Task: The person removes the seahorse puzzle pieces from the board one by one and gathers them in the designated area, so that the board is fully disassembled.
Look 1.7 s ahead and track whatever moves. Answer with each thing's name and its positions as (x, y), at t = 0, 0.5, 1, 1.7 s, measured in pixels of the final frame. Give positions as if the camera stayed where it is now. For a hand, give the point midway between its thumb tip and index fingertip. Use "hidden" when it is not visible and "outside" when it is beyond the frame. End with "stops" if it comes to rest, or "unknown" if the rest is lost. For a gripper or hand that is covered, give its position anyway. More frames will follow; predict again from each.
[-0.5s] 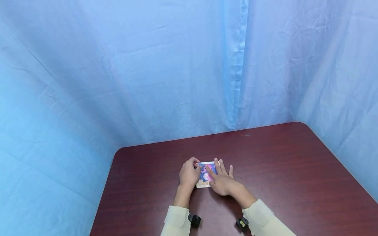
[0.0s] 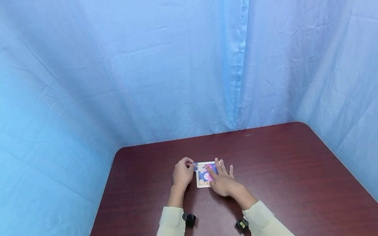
blue and green corner puzzle piece: (195, 167) (186, 166) (175, 168) (166, 169)
left hand: (197, 163) (188, 162) (176, 164) (167, 166)

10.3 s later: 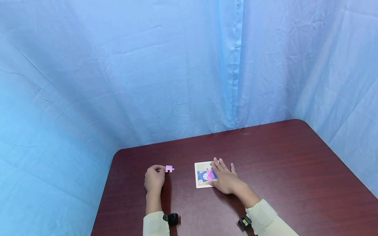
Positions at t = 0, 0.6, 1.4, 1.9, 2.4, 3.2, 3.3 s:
left hand: (167, 167) (166, 166) (186, 170) (197, 172) (202, 173) stops

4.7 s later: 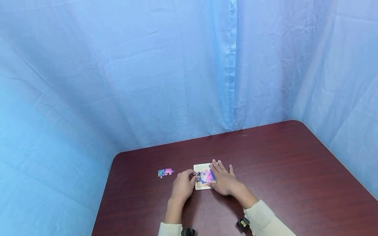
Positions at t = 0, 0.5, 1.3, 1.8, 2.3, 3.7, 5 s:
blue and white edge puzzle piece: (197, 174) (193, 173) (187, 175) (183, 175) (174, 177) (164, 182) hidden
left hand: (200, 175) (196, 173) (190, 173) (185, 173) (176, 174) (162, 180) (178, 174)

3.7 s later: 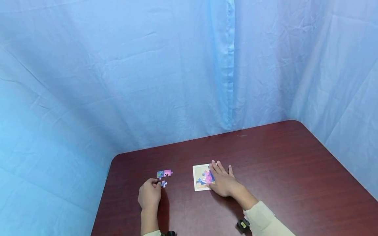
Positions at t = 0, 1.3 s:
left hand: (161, 181) (177, 175)

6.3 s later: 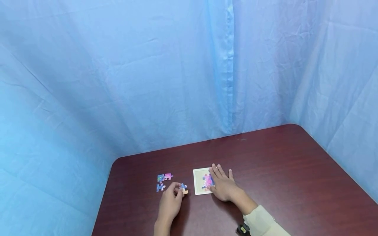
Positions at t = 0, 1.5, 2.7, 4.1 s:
blue and sandy corner puzzle piece: (184, 189) (162, 197) stops
left hand: (185, 187) (163, 193) (163, 191) (201, 184)

